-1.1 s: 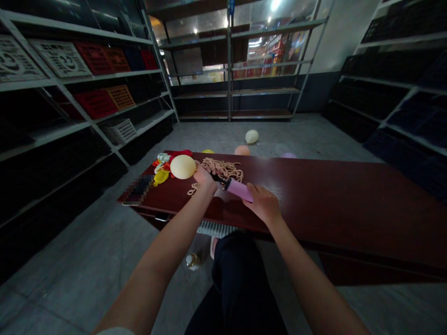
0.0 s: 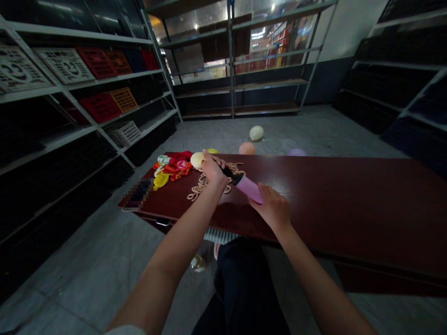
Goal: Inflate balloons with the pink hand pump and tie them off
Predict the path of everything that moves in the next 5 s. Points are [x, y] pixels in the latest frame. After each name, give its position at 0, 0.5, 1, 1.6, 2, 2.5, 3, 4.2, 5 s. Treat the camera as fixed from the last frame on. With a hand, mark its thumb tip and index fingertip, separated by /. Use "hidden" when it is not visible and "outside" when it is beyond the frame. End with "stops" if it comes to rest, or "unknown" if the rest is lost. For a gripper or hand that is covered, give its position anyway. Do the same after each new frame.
pink hand pump: [245, 185] [238, 206] [238, 236] [234, 236] [232, 239] [240, 220] [244, 192] [238, 192] [237, 195]
pale yellow balloon: [198, 160] [198, 172] [205, 178] [204, 176] [187, 166] [152, 162] [198, 159] [169, 146] [195, 157]
left hand: [201, 148]/[214, 161] [200, 157]/[215, 171] [212, 174]/[223, 180] [218, 168]/[227, 169] [204, 160]/[203, 176] [164, 152]/[174, 167] [212, 154]/[218, 169] [184, 142]/[190, 155] [213, 155]/[217, 175]
right hand: [255, 196]/[259, 186] [240, 220]/[246, 211] [232, 242]/[237, 249] [227, 243]/[232, 249] [223, 247]/[231, 244] [248, 232]/[251, 218] [245, 199]/[250, 188] [246, 200]/[247, 193] [240, 202]/[247, 191]

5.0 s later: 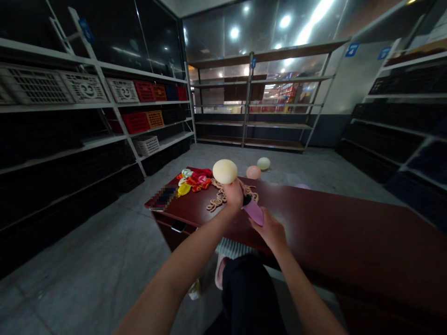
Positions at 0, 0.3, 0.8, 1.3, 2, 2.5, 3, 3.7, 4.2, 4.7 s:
pink hand pump: [252, 208] [247, 208] [253, 205] [253, 205] [244, 207] [250, 206] [242, 209] [251, 203] [246, 205] [238, 208]
pale yellow balloon: [225, 171] [206, 165] [206, 157] [223, 171] [187, 161] [213, 172] [209, 163] [202, 148] [213, 169] [180, 163]
left hand: [239, 173]/[241, 188] [222, 165]/[223, 180] [222, 152]/[225, 168] [233, 173]/[235, 183] [197, 157]/[201, 167] [225, 171]/[227, 180] unknown
right hand: [253, 216]/[259, 209] [252, 218]/[256, 209] [258, 215]/[258, 208] [258, 215]/[262, 208] [251, 218]/[255, 209] [256, 216]/[261, 208] [249, 220]/[253, 210] [252, 214]/[258, 207] [250, 214]/[255, 207] [245, 218]/[249, 209]

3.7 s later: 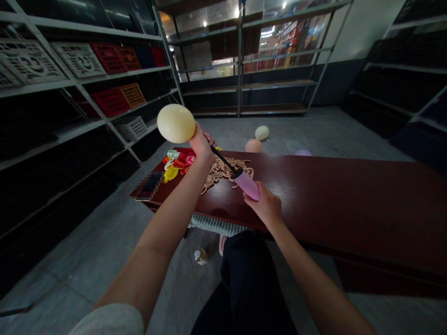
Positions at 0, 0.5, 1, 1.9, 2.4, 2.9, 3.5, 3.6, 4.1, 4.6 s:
pink hand pump: [244, 182] [239, 185] [230, 189] [244, 181] [231, 188] [241, 182] [243, 180] [241, 182] [236, 185] [237, 184]
pale yellow balloon: [176, 124] [197, 148] [153, 147] [206, 144] [172, 153] [169, 130] [192, 142] [189, 145] [175, 139] [173, 134]
left hand: [195, 119]/[203, 136] [215, 149]/[217, 160] [179, 146]/[178, 155] [225, 139]/[227, 157] [190, 149]/[194, 159] [190, 121]/[195, 139] [215, 138]/[215, 149] [210, 141]/[211, 151] [193, 139]/[198, 148] [185, 132]/[193, 140]
right hand: [246, 194]/[253, 185] [244, 193]/[250, 186] [239, 198]/[243, 188] [249, 191]/[255, 184] [243, 197]/[244, 188] [247, 193]/[252, 185] [248, 192]/[254, 184] [247, 193]/[252, 185] stops

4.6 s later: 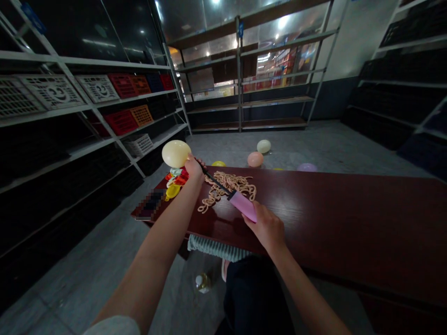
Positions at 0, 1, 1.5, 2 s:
pale yellow balloon: [176, 154] [183, 163] [190, 157] [180, 161]
left hand: [188, 150]/[196, 158] [202, 164]/[206, 174] [207, 166]/[207, 169] [196, 170]/[197, 175]

